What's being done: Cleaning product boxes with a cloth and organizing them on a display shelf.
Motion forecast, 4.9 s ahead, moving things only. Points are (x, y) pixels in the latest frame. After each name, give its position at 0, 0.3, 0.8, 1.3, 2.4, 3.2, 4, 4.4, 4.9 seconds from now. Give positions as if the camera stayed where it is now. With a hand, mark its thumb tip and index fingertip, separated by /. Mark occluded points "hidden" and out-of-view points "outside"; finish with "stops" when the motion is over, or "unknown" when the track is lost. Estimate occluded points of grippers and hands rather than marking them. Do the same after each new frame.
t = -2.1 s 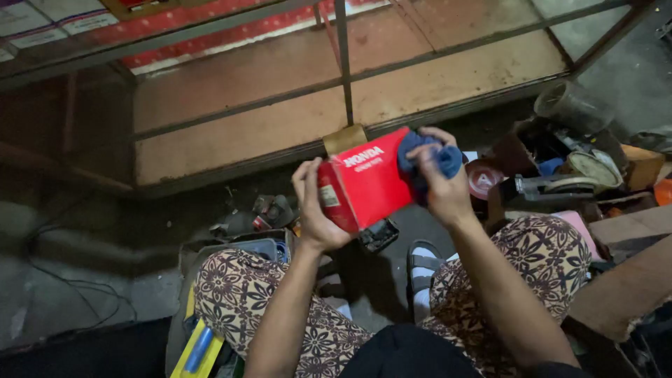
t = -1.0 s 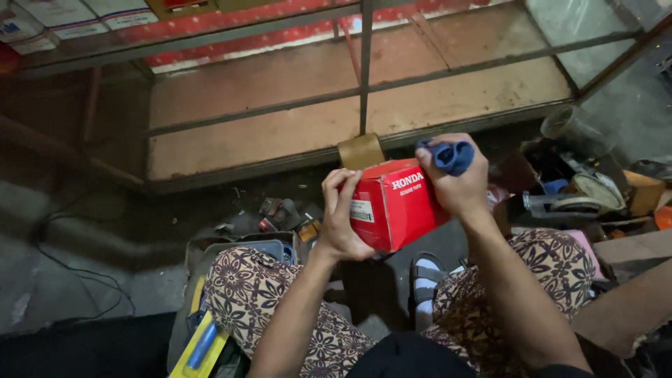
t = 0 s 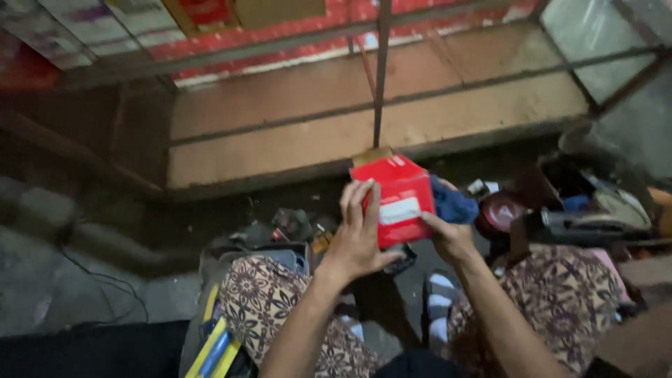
red Honda parts box: (395, 200) (392, 200) (386, 193) (384, 179) (363, 189) (369, 208) (361, 181) (379, 215) (386, 234)
blue cloth: (454, 204) (450, 200) (406, 207) (397, 200) (456, 189) (420, 183) (421, 199) (431, 202) (434, 196)
left hand: (395, 256)/(379, 185) (393, 234)/(367, 171) (388, 231)/(383, 183) (376, 202)/(341, 169) (317, 193)/(338, 177) (332, 210)/(347, 198) (387, 219)/(364, 176) (332, 189)/(361, 191) (357, 202)/(381, 204)
right hand: (419, 216)/(435, 183) (420, 215)/(430, 178) (389, 226)/(393, 191) (381, 227)/(381, 179) (435, 197)/(434, 177) (417, 193)/(416, 176) (408, 210)/(405, 189) (433, 226)/(411, 201) (419, 201)/(419, 186)

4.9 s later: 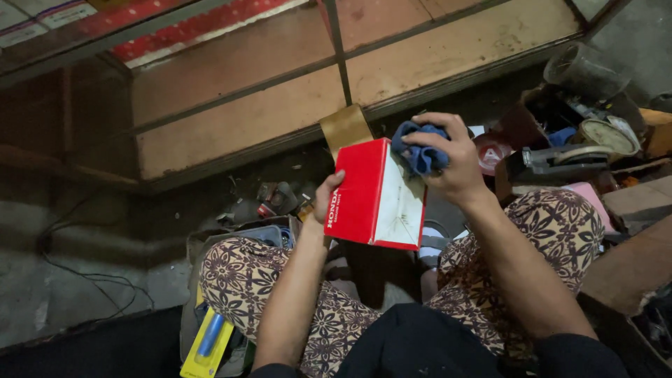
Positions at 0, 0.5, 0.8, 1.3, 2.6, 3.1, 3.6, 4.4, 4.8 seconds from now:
red Honda parts box: (375, 195) (372, 194) (382, 206) (338, 172) (359, 189) (361, 196) (356, 191) (325, 171) (325, 172)
blue cloth: (420, 149) (410, 156) (427, 145) (414, 173) (430, 149) (403, 168) (422, 156) (384, 186) (386, 184)
left hand: (341, 165)/(367, 164) (342, 165)/(367, 165) (348, 172)/(376, 169) (291, 163)/(313, 146) (317, 178)/(336, 150) (321, 174)/(343, 146) (314, 184)/(336, 163) (279, 161)/(302, 130) (284, 160)/(301, 130)
right hand: (404, 157)/(402, 141) (407, 177)/(397, 152) (416, 162)/(410, 138) (406, 180)/(399, 166) (412, 148)/(415, 135) (396, 179)/(390, 158) (404, 154)/(410, 140) (371, 192)/(365, 176) (381, 195)/(371, 179)

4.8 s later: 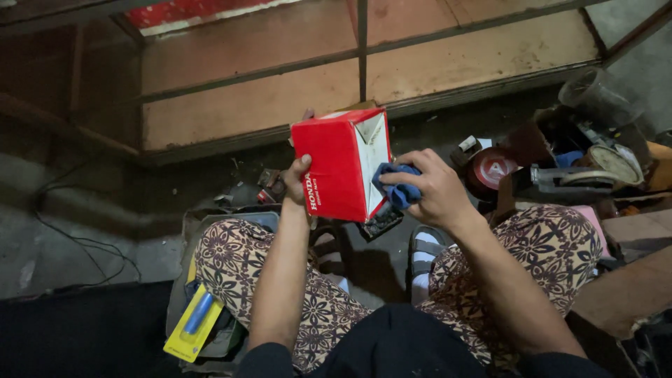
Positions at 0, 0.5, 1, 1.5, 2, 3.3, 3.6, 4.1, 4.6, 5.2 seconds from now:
red Honda parts box: (341, 165) (341, 165) (340, 160) (345, 167) (344, 163) (369, 185) (369, 185) (376, 194) (378, 193) (367, 186)
blue cloth: (397, 184) (399, 181) (403, 186) (396, 190) (410, 179) (434, 159) (417, 180) (429, 181) (433, 175) (419, 174)
left hand: (302, 149)/(322, 121) (301, 148)/(319, 120) (299, 146)/(314, 117) (306, 149)/(318, 122) (301, 149)/(313, 120) (332, 165)/(354, 140) (331, 165)/(352, 141) (337, 168)/(361, 144) (339, 172)/(358, 150) (323, 163)/(349, 148)
right hand: (392, 194)/(383, 177) (396, 189)/(384, 177) (393, 195)/(389, 179) (395, 199)/(383, 184) (396, 186)/(393, 172) (420, 157)/(423, 144) (413, 188)/(405, 165) (409, 175)/(414, 164) (413, 171)/(420, 159) (407, 170)/(413, 157)

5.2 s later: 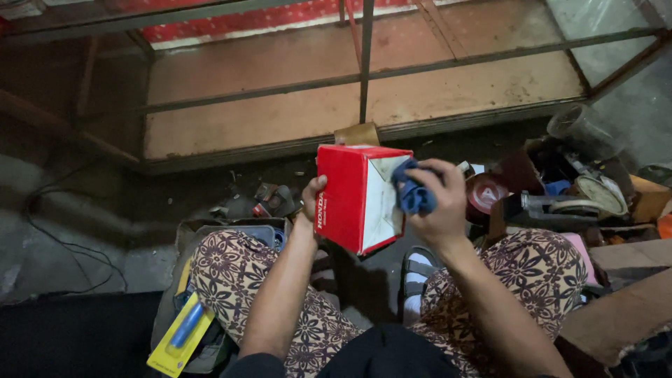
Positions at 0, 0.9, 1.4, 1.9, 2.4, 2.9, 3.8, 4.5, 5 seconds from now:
red Honda parts box: (362, 198) (358, 203) (353, 191) (359, 201) (361, 201) (357, 201) (362, 202) (353, 192) (340, 179)
blue cloth: (413, 189) (387, 208) (373, 229) (407, 183) (398, 193) (396, 200) (399, 210) (386, 210) (369, 234)
left hand: (322, 174)/(348, 161) (323, 178)/(346, 167) (318, 174)/(341, 158) (319, 171)/(348, 164) (320, 171)/(347, 158) (320, 174)/(344, 157) (324, 176)/(345, 159) (318, 172)/(336, 155) (302, 165)/(308, 146)
right hand: (402, 185)/(408, 173) (373, 210)/(373, 195) (357, 229)/(361, 214) (393, 185)/(400, 169) (391, 202)/(391, 179) (395, 206)/(393, 185) (382, 208)/(383, 196) (371, 209)/(375, 196) (353, 237)/(353, 225)

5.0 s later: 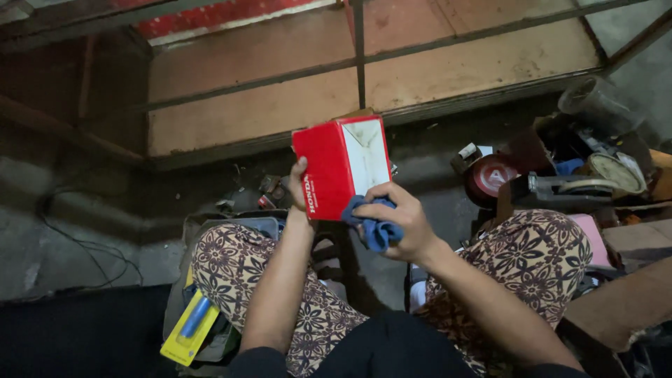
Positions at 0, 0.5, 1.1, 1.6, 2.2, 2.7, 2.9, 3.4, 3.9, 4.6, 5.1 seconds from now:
red Honda parts box: (342, 168) (334, 162) (384, 181) (370, 173) (376, 184) (375, 189) (376, 194) (369, 189) (367, 183) (341, 164) (372, 199)
blue cloth: (373, 223) (405, 175) (422, 178) (406, 184) (410, 175) (430, 161) (428, 171) (425, 164) (421, 159) (411, 196) (428, 169)
left hand: (303, 155)/(309, 136) (287, 158)/(299, 142) (357, 165)/(356, 146) (334, 155)/(347, 140) (342, 166)/(358, 152) (340, 166)/(356, 148) (343, 168)/(356, 145) (329, 167)/(347, 146) (327, 169)/(344, 150) (297, 162)/(311, 146) (342, 181)/(347, 159)
right hand: (356, 227)/(356, 214) (391, 173)/(393, 162) (411, 177)/(414, 162) (394, 172)/(396, 169) (406, 166)/(405, 161) (416, 159)/(423, 149) (414, 159)/(419, 154) (412, 157)/(418, 149) (404, 165)/(411, 151) (393, 203)/(395, 190) (408, 163)/(414, 155)

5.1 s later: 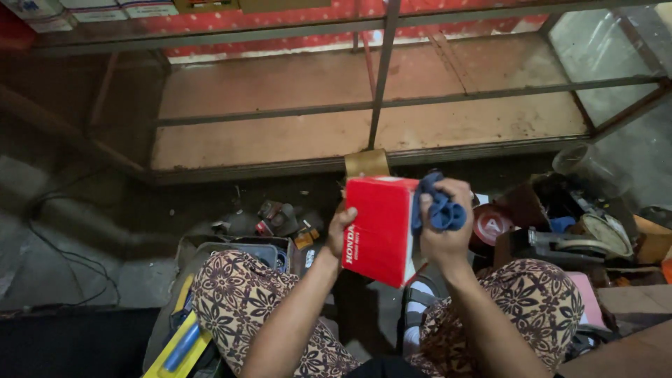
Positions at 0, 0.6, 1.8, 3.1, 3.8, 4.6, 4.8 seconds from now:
red Honda parts box: (381, 229) (362, 218) (387, 225) (378, 220) (366, 201) (365, 214) (364, 215)
blue cloth: (439, 206) (427, 216) (447, 215) (471, 190) (452, 217) (429, 214) (430, 215)
left hand: (354, 209)/(360, 189) (316, 196)/(332, 183) (341, 216)/(357, 197) (331, 209)/(356, 204) (317, 198)/(345, 188) (324, 212)/(339, 197) (323, 213)/(340, 197)
right hand: (420, 199)/(427, 192) (411, 214)/(410, 205) (439, 212)/(421, 196) (470, 177)/(466, 174) (433, 212)/(433, 201) (413, 218)/(420, 195) (413, 217)/(420, 192)

